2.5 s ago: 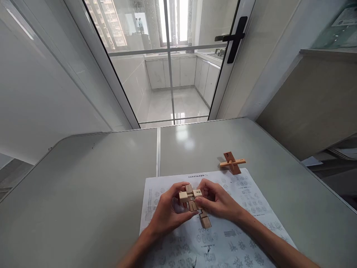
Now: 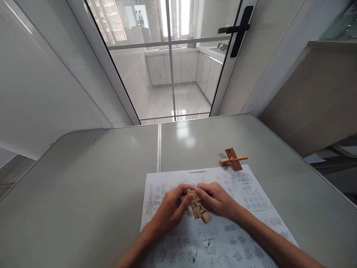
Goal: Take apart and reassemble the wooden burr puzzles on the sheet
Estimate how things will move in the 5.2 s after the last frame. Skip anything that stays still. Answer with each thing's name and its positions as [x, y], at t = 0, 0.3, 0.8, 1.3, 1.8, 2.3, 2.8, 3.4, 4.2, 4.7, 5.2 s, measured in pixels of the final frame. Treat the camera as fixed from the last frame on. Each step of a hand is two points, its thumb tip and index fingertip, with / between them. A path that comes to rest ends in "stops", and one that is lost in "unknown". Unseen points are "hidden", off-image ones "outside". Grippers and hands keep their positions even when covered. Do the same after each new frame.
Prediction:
light wooden notched block: [195, 205] [196, 202] [196, 203] [184, 188] [185, 187] [183, 184] [186, 188] [195, 199] stops
light wooden notched block marked 2: [191, 195] [192, 195] [192, 196] [183, 184] [182, 182] [180, 180] [183, 183] [193, 192] [194, 195] [195, 197] [196, 198]
light wooden notched block: [205, 215] [205, 215] [205, 215] [205, 215] [201, 200] [198, 195] [201, 194] [205, 199] [202, 202] [197, 199] [198, 200]
left hand: [192, 195]/[197, 191] [203, 220]/[197, 188] [202, 218]/[197, 188] [193, 196]/[186, 177] [192, 193]/[185, 175] [190, 191]/[182, 173] [195, 199]/[185, 175] [201, 214]/[195, 185] [205, 219]/[200, 186] [204, 215]/[199, 185] [204, 214]/[196, 181]
right hand: [194, 190]/[206, 201] [196, 185]/[203, 202] [195, 185]/[201, 201] [195, 191]/[201, 195] [196, 196]/[197, 194] [195, 209]/[192, 184] [199, 208]/[195, 187] [203, 202]/[194, 196] [200, 193]/[194, 192] [199, 191]/[207, 202] [200, 186]/[211, 205]

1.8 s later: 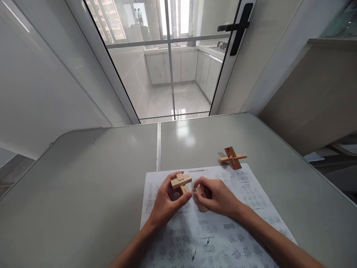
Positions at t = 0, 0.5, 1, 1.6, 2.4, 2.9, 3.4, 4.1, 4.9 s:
light wooden notched block: [184, 185] [182, 182] [185, 186] [194, 198] [196, 199] [195, 197] [196, 197] [216, 159] [216, 160]
light wooden notched block marked 2: [181, 181] [179, 179] [182, 181] [191, 191] [193, 193] [193, 195] [195, 196] [216, 160] [216, 160]
light wooden notched block: [200, 198] [197, 193] [199, 193] [203, 197] [200, 201] [196, 197] [196, 198] [216, 161] [216, 162]
left hand: [191, 192]/[185, 174] [189, 189]/[181, 171] [194, 197]/[184, 174] [200, 212]/[194, 183] [204, 217]/[199, 185] [203, 214]/[198, 184] [203, 212]/[195, 180] [188, 187]/[187, 180] [188, 189]/[189, 185]
right hand: [195, 194]/[196, 193] [194, 207]/[191, 182] [198, 206]/[194, 185] [201, 200]/[193, 194] [199, 192]/[193, 190] [198, 189]/[206, 201] [199, 184]/[210, 203] [215, 162]/[213, 165] [201, 175]/[205, 182]

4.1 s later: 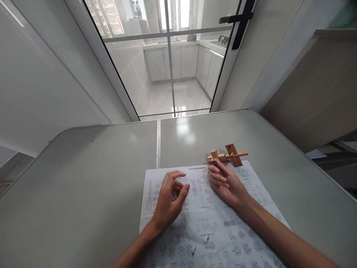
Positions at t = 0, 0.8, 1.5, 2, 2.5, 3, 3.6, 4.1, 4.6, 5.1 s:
left hand: [187, 184]/[187, 178] [188, 186]/[189, 182] stops
right hand: [216, 159]/[213, 162] [201, 172]/[205, 179] [201, 172]/[205, 179] [201, 173]/[205, 180] [201, 172]/[205, 180] [201, 173]/[205, 180] [201, 172]/[205, 179] [201, 173]/[205, 180] [206, 169]/[207, 179] [233, 155]/[236, 170]

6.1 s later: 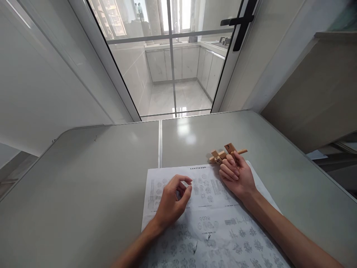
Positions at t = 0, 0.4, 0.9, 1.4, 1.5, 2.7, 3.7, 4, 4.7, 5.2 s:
flat brown wooden slat with notch: [233, 152] [231, 152] [223, 159] [204, 177] [202, 177] [197, 189] [194, 182] [193, 182] [192, 189] [192, 187]
flat brown wooden slat with notch: [235, 153] [234, 153] [223, 161] [201, 185] [199, 186] [191, 189] [190, 184] [190, 183] [190, 189] [189, 189]
flat brown wooden slat marked 2: [233, 152] [232, 153] [223, 160] [204, 181] [203, 182] [194, 193] [191, 188] [190, 187] [192, 189] [193, 189]
left hand: [191, 186]/[192, 184] [191, 187]/[192, 186] [192, 185]/[192, 184] [196, 198]/[191, 178] [197, 201]/[190, 175] [204, 217]/[193, 171] [201, 208]/[187, 171] [200, 208]/[187, 171] [200, 204]/[191, 170] [205, 208]/[188, 171]
right hand: [231, 152]/[237, 165] [228, 152]/[230, 166] [211, 168]/[208, 185] [200, 188]/[201, 198] [200, 189]/[201, 199] [199, 198]/[207, 205] [199, 192]/[209, 200] [199, 190]/[208, 199] [199, 183]/[208, 192] [200, 179]/[208, 192]

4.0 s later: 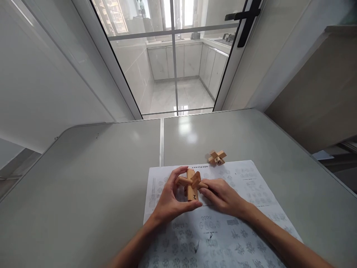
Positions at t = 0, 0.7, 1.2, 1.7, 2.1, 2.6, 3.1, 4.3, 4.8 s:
flat brown wooden slat with notch: [195, 181] [193, 188] [194, 187] [195, 186] [195, 186] [189, 184] [167, 175] [176, 172] [176, 172]
flat brown wooden slat with notch: [192, 182] [192, 188] [191, 188] [190, 189] [192, 185] [198, 168] [198, 168] [195, 182] [197, 190]
flat brown wooden slat marked 2: [192, 186] [194, 188] [195, 188] [196, 189] [196, 184] [202, 170] [202, 170] [198, 183] [199, 192]
left hand: [202, 207]/[188, 170] [202, 203]/[193, 169] [207, 207]/[190, 170] [210, 213]/[192, 171] [207, 205]/[201, 187] [190, 186]/[190, 190] [169, 168]/[167, 165] [185, 180]/[188, 180] [188, 183]/[191, 185]
right hand: [200, 189]/[210, 198] [201, 182]/[209, 191] [202, 178]/[210, 192] [200, 180]/[207, 194] [200, 178]/[207, 192] [208, 166]/[212, 180] [209, 167]/[212, 180] [205, 177]/[212, 191] [213, 193]/[192, 182]

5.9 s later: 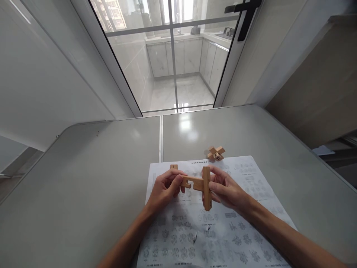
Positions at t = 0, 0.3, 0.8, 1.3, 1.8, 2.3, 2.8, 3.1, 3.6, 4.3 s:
flat brown wooden slat with notch: [193, 183] [193, 182] [194, 182] [193, 183] [191, 180] [164, 159] [160, 172] [163, 175] [166, 180] hidden
flat brown wooden slat marked 2: [207, 188] [207, 185] [209, 187] [209, 188] [210, 184] [199, 179] [197, 183] [194, 182] [181, 179] hidden
left hand: [183, 175]/[186, 179] [182, 175]/[185, 179] [183, 176]/[186, 180] [183, 176]/[185, 180] [178, 171]/[180, 176] [155, 159]/[158, 161] [154, 176]/[154, 172] [158, 180]/[158, 180] [163, 188]/[160, 184] [179, 184]/[177, 168]
right hand: [208, 184]/[201, 178] [208, 180]/[202, 177] [210, 181]/[203, 178] [211, 182]/[202, 182] [213, 175]/[205, 176] [197, 174]/[195, 166] [195, 178]/[192, 169] [192, 176]/[190, 170] [181, 171]/[182, 170] [185, 173]/[180, 167]

